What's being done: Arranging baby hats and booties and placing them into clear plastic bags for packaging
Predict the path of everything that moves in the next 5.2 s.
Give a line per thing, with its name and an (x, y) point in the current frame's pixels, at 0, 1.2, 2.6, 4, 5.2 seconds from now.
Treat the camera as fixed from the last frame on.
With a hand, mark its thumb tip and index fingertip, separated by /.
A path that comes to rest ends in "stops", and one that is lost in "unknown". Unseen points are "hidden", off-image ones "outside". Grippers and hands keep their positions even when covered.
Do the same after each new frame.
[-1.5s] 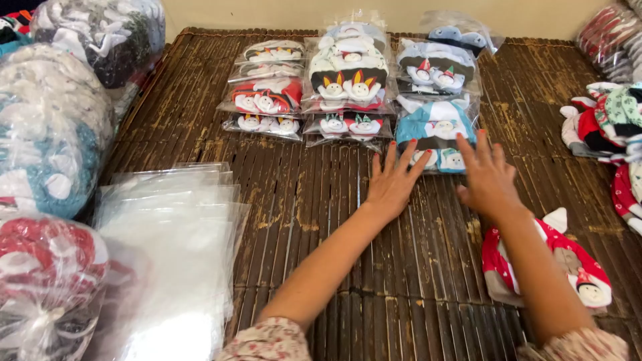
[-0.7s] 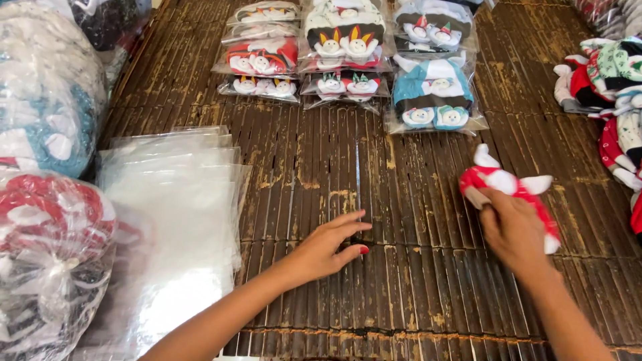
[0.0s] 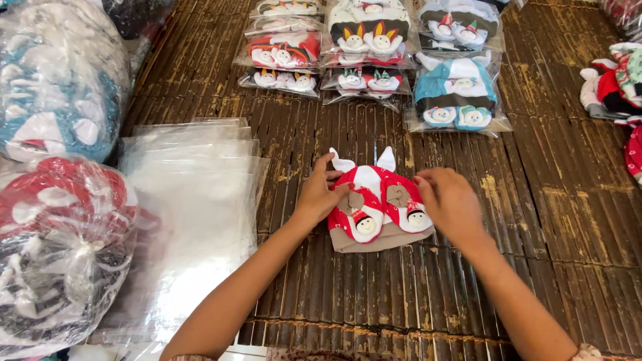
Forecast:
red and white baby hat with ears: (375, 206) (380, 195) (379, 197) (374, 183) (382, 182)
red baby bootie with snowman face: (358, 214) (360, 211) (409, 181) (395, 184) hidden
red baby bootie with snowman face: (406, 208) (455, 183) stops
left hand: (349, 186)/(332, 155) (337, 190)/(343, 156) (358, 203)/(372, 189) (370, 222)/(380, 193) (377, 211)/(375, 207)
right hand: (420, 181)/(420, 177) (358, 248)/(357, 211) (432, 188)/(421, 179) (402, 206)/(396, 182) (371, 243)/(370, 235)

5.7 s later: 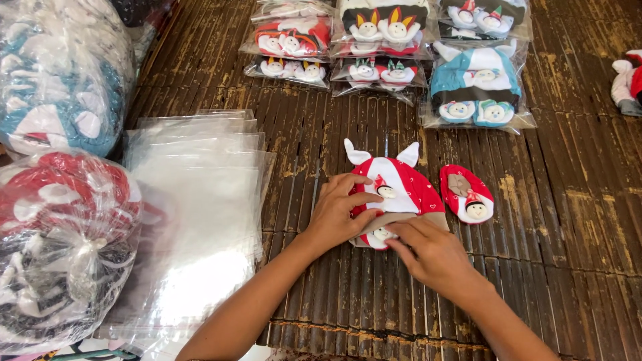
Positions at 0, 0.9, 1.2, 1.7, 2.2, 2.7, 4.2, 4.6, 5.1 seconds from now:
red baby bootie with snowman face: (379, 236) (375, 241) (375, 241) (374, 241) (377, 249) stops
red baby bootie with snowman face: (466, 195) (466, 195) (466, 195) (466, 195) (466, 195) (466, 195) (466, 195) (466, 195) (420, 240)
left hand: (377, 214)/(378, 203) (356, 217)/(378, 205) (362, 227)/(382, 204) (361, 240)/(377, 200) (347, 245)/(356, 223) (345, 246)/(344, 245) (409, 217)/(406, 216) (399, 232)/(407, 219) (400, 235)/(415, 216)
right hand: (392, 241)/(391, 227) (377, 251)/(383, 238) (381, 250)/(380, 238) (381, 228)/(382, 223) (421, 239)/(416, 221) (433, 239)/(424, 235) (412, 241)/(405, 229) (457, 241)/(442, 234) (423, 246)/(432, 233)

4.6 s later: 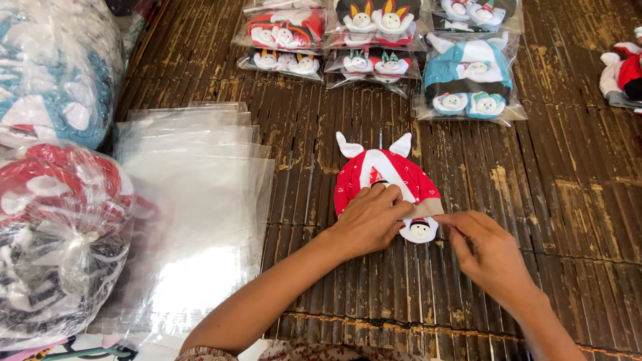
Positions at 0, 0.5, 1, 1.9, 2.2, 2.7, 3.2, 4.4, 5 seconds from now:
left hand: (398, 223)/(406, 209) (398, 226)/(414, 207) (400, 228)/(412, 217) (395, 223)/(397, 223) (393, 218)/(400, 215) (348, 236)/(355, 211) (345, 229)/(355, 217) (368, 223)/(366, 218) (361, 221)/(368, 210)
right hand: (455, 230)/(440, 223) (421, 237)/(430, 224) (422, 234)/(423, 225) (445, 222)/(443, 216) (455, 230)/(449, 219) (376, 240)/(385, 225) (370, 244)/(370, 228) (424, 222)/(423, 215) (423, 214)/(428, 207)

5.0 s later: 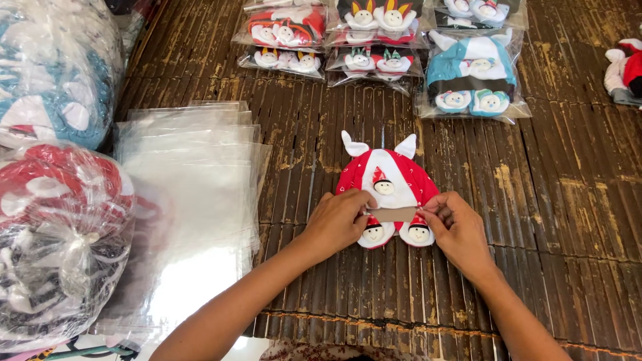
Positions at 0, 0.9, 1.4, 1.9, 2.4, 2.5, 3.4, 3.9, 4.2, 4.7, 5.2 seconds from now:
red and white baby hat with ears: (387, 188) (388, 190) (393, 189) (393, 189) (393, 189) (393, 189) (391, 186) (413, 216) (448, 240) (392, 222) (399, 225)
red baby bootie with snowman face: (373, 232) (376, 232) (376, 232) (376, 232) (376, 232) (376, 232) (376, 232) (406, 266) (442, 289) (402, 272) (399, 277)
red baby bootie with snowman face: (417, 231) (421, 231) (421, 231) (421, 231) (421, 231) (421, 231) (421, 231) (461, 265) (499, 290) (436, 255) (452, 241)
clear plastic bag: (191, 224) (205, 223) (239, 212) (345, 157) (367, 160) (360, 154) (353, 145) (338, 142) (351, 151) (345, 151) (342, 148)
left hand: (362, 221)/(369, 210) (218, 219)/(217, 200) (249, 178)/(240, 174) (343, 166)/(344, 112) (343, 186)/(349, 183) (343, 171)/(344, 172) (373, 194)/(372, 184) (360, 156)/(370, 154) (361, 191)/(373, 193) (368, 207)/(375, 191) (364, 169)/(370, 166)
right hand: (423, 215)/(428, 208) (436, 214)/(433, 201) (431, 210)/(425, 189) (370, 197)/(366, 199) (419, 157)/(406, 172) (442, 157)/(423, 166) (387, 196)/(402, 183) (427, 227)/(428, 196) (469, 254)/(462, 232) (396, 214)/(416, 173) (369, 233)/(357, 202)

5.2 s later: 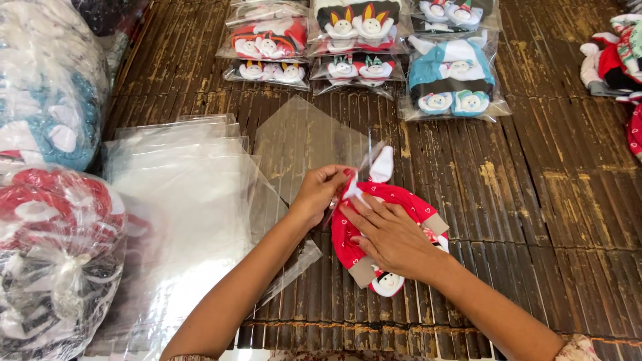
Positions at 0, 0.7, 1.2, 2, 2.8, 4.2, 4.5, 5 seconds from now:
red and white baby hat with ears: (384, 229) (386, 226) (380, 225) (381, 225) (381, 218) (374, 208) (394, 191) (387, 191)
red baby bootie with snowman face: (387, 281) (386, 278) (385, 278) (385, 278) (395, 268) (393, 258) (400, 240) (393, 240)
red baby bootie with snowman face: (437, 241) (440, 237) (428, 251) (428, 251) (425, 229) (419, 210) (435, 205) (427, 203)
clear plastic bag: (316, 158) (326, 150) (325, 155) (337, 153) (336, 153) (329, 177) (356, 162) (355, 158)
left hand: (348, 174)/(354, 171) (378, 194)/(384, 191) (367, 191)/(372, 187) (375, 199)/(390, 175) (356, 218)/(368, 182) (381, 222)/(397, 184) (381, 225)/(402, 188) (386, 210)/(403, 179)
right hand: (356, 238)/(343, 208) (355, 231)/(356, 228) (394, 184)/(399, 175) (417, 186)/(414, 188) (449, 196)/(427, 196) (394, 214)/(402, 204) (416, 201)/(421, 193) (408, 203)/(410, 193)

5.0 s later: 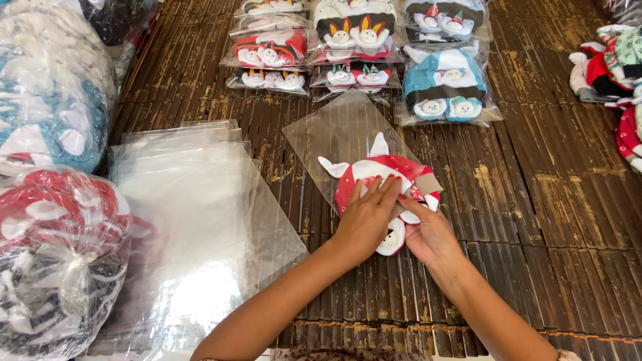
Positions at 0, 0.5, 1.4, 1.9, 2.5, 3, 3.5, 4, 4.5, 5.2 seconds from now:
red and white baby hat with ears: (384, 190) (387, 186) (390, 195) (389, 195) (386, 192) (374, 189) (376, 188) (369, 191) (356, 164) (355, 157)
red baby bootie with snowman face: (390, 238) (394, 233) (393, 246) (388, 248) (376, 234) (369, 240) (375, 230) (359, 214) (346, 201) hidden
red baby bootie with snowman face: (423, 202) (421, 202) (425, 217) (427, 216) hidden hidden hidden hidden (388, 187) (385, 182)
clear plastic bag: (353, 158) (370, 162) (373, 167) (372, 166) (371, 174) (362, 177) (366, 177) (360, 180) stops
left hand: (383, 209)/(399, 179) (384, 217)/(401, 181) (382, 232)/(388, 203) (373, 237)/(383, 200) (352, 229)/(386, 198) (360, 233)/(381, 212) (354, 231)/(382, 198) (381, 234)/(407, 212) (381, 229)/(405, 209) (364, 203)/(373, 185)
right hand: (405, 202)/(408, 192) (405, 199)/(408, 191) (439, 225)/(435, 214) (410, 264)/(389, 232) (388, 242)/(378, 207) (374, 235)/(365, 203) (394, 234)/(385, 195) (383, 244)/(383, 227) (354, 205)/(346, 175) (383, 220)/(376, 183)

